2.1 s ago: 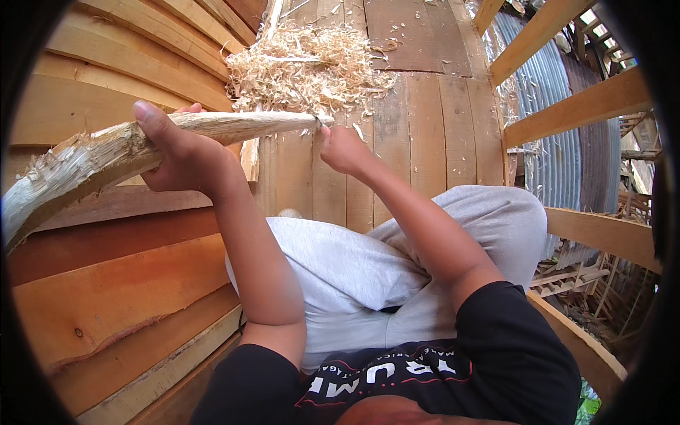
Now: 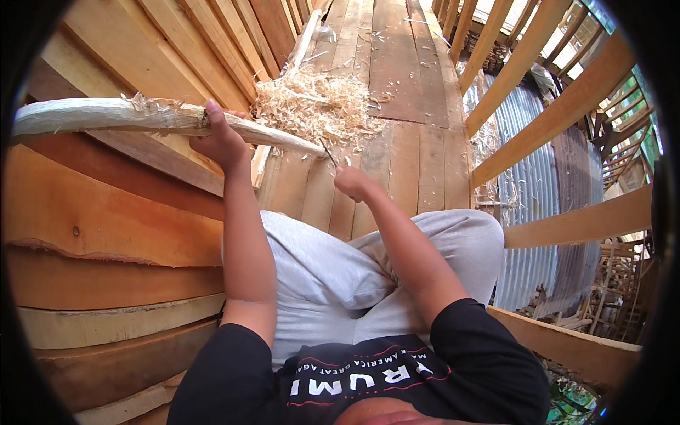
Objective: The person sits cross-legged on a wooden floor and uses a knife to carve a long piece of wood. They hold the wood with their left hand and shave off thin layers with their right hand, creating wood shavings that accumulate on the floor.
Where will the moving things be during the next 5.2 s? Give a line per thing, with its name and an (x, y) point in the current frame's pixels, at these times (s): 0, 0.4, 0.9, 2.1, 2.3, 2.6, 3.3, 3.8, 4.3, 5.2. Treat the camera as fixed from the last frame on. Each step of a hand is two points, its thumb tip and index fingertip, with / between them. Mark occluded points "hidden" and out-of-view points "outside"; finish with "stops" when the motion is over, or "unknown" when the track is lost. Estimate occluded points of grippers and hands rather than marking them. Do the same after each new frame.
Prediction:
long tapered piece of wood: (186, 119) (188, 100) (188, 98) (197, 102) (191, 106) (192, 103) (189, 103) (197, 95) (200, 100) (199, 102)
dark-handled carving knife: (333, 160) (335, 159) (311, 159) (318, 153) (287, 146) (307, 157) (299, 141) (297, 139) (309, 152) (305, 144)
left hand: (212, 101)/(216, 108) (231, 98)/(210, 81) (218, 90)/(205, 85) (229, 92)/(219, 90) (227, 97)/(219, 90) (231, 97)/(223, 90) (222, 103)/(220, 92) (231, 101)/(230, 87) (235, 110)/(237, 90) (235, 105)/(232, 89)
right hand: (337, 171)/(342, 183) (342, 167)/(347, 183) (316, 167)/(319, 181) (319, 165)/(325, 177) (306, 157)/(314, 170) (316, 164)/(325, 175) (308, 155)/(318, 172) (307, 151)/(316, 168) (320, 164)/(328, 173) (318, 150)/(315, 167)

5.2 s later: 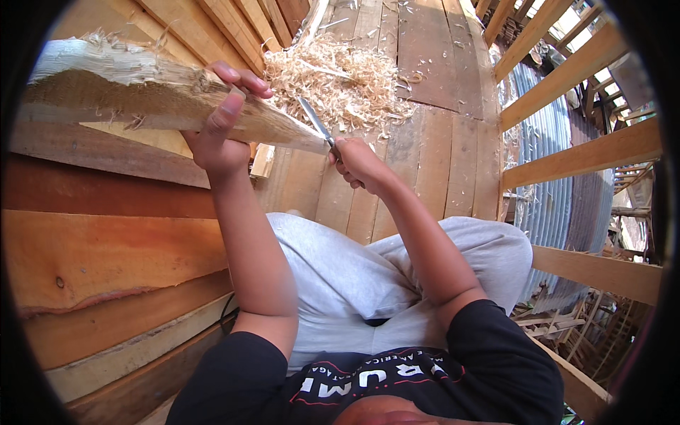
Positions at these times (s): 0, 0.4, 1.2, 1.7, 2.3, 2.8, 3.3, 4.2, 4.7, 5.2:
long tapered piece of wood: (181, 98) (187, 97) (186, 96) (184, 97) (187, 86) (222, 100) (216, 66) (232, 27) (217, 39) (216, 46)
dark-handled carving knife: (324, 132) (318, 123) (331, 147) (325, 119) (357, 127) (356, 114) (354, 120) (344, 142) (308, 118) (333, 126)
left hand: (234, 100)/(230, 74) (237, 100)/(234, 74) (237, 101)/(234, 73) (238, 100)/(234, 76) (250, 85)/(237, 75) (268, 93)/(255, 80) (278, 65)/(262, 56) (275, 24)/(264, 23) (273, 26)/(261, 29) (267, 37)/(256, 40)
right hand: (339, 140)/(336, 160) (328, 130)/(340, 162) (327, 133)/(350, 160) (333, 121)/(356, 155) (357, 124)/(357, 143) (359, 118)/(352, 135) (357, 122)/(348, 137) (339, 156)/(337, 164) (323, 139)/(322, 154) (330, 138)/(331, 152)

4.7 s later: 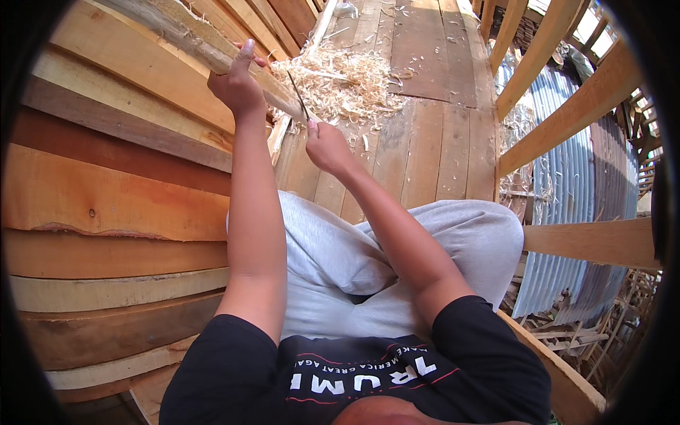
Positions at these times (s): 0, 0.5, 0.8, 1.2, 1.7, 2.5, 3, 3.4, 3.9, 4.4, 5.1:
long tapered piece of wood: (216, 53) (215, 58) (236, 47) (228, 36) (188, 86) (186, 109) (194, 108) (194, 106) (190, 115) (191, 115) (201, 116)
dark-handled carving knife: (305, 110) (326, 117) (311, 101) (336, 129) (341, 145) (311, 134) (324, 135) (312, 131) (318, 122) (303, 120) (311, 118)
left hand: (252, 41)/(246, 43) (249, 48)/(242, 51) (268, 38)/(260, 39) (259, 32)/(253, 34) (224, 76)/(217, 72) (211, 104)/(204, 94) (215, 122)/(207, 99) (212, 123)/(206, 99) (214, 124)/(204, 107) (219, 124)/(209, 109) (230, 126)/(219, 109)
right hand: (317, 128)/(320, 142) (323, 127)/(327, 140) (321, 117)/(325, 135) (341, 140)/(343, 156) (343, 144)/(346, 159) (327, 132)/(332, 156) (334, 135)/(338, 154) (325, 130)/(327, 151) (331, 122)/(331, 144) (324, 120)/(328, 142) (323, 115)/(327, 140)

